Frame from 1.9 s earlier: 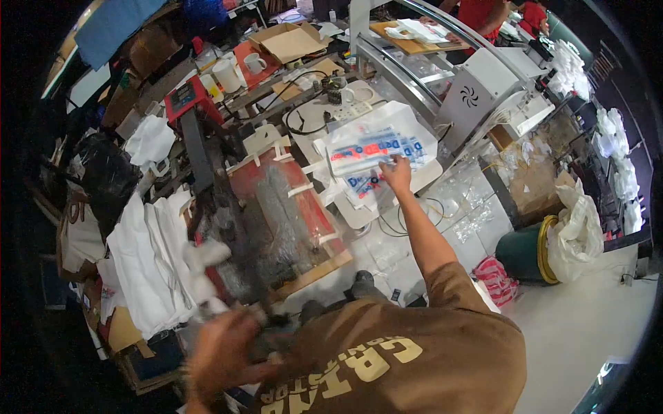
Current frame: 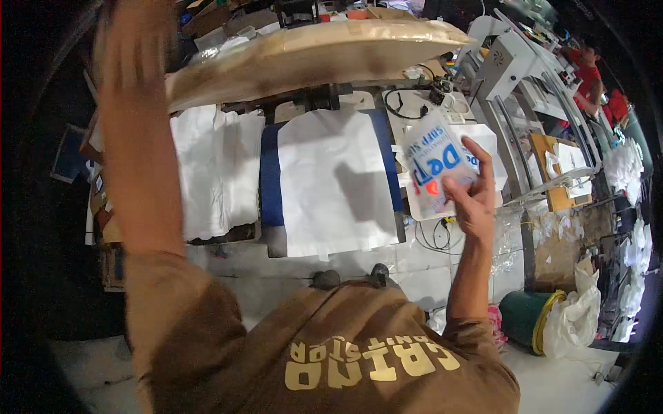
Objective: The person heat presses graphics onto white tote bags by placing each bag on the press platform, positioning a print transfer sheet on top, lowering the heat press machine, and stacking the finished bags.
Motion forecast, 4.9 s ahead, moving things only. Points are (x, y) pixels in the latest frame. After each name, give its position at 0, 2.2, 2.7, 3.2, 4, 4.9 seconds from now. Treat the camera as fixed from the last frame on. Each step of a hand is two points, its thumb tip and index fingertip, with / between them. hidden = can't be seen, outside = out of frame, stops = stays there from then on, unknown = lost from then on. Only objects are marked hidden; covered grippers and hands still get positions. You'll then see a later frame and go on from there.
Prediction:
heat press upper platen with lever: (306, 60) (315, 130) (331, 181) (327, 178) (332, 182) (332, 188)
blue and red logo transfer sheet: (437, 164) (336, 176) hidden hidden hidden hidden
right hand: (445, 177)/(463, 137) (330, 230)/(335, 226) (308, 292)/(305, 252) (318, 263)/(324, 242) (307, 281)/(327, 267) (306, 283)/(325, 268)

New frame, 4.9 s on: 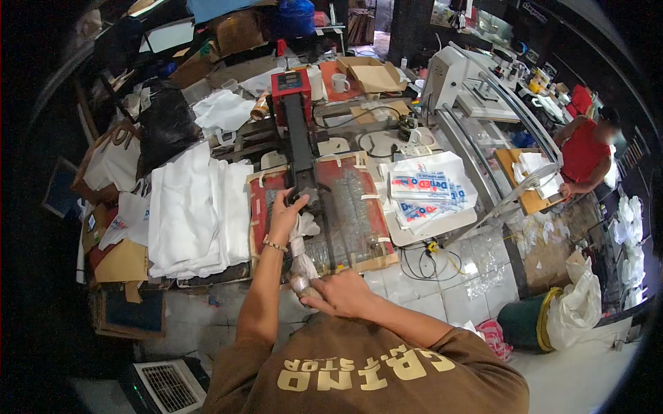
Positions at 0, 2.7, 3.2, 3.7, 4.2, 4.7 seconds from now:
heat press upper platen with lever: (319, 217) (299, 118) (287, 101) stops
white tote bag: hidden (276, 222) (103, 187) (103, 232) stops
white tote bag: (184, 213) (184, 213) (184, 213) (184, 213) (182, 212) (158, 269)
left hand: (306, 195)/(296, 189) (196, 204)/(196, 200) (89, 223)/(81, 231) (170, 206)/(149, 213) (139, 206)/(137, 206) (129, 250)/(126, 244)
right hand: (305, 299)/(320, 287) outside (294, 228)/(299, 221) (201, 219)/(218, 207) (202, 217)/(211, 195) (170, 225)/(143, 194)

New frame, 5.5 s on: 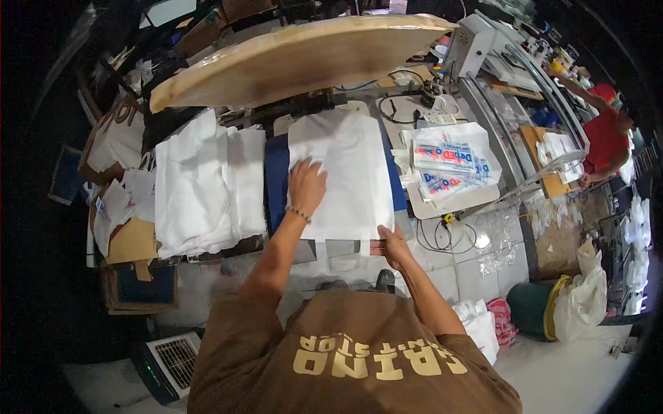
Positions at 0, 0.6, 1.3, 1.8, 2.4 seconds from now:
heat press upper platen with lever: (306, 62) (306, 62) (309, 64) (336, 150) (357, 181)
left hand: (324, 173)/(320, 162) (304, 229)/(292, 212) outside unknown
right hand: (379, 224)/(379, 220) (383, 231)/(385, 224) (387, 221)/(397, 205) (463, 165)/(478, 166) (474, 163)/(477, 164)

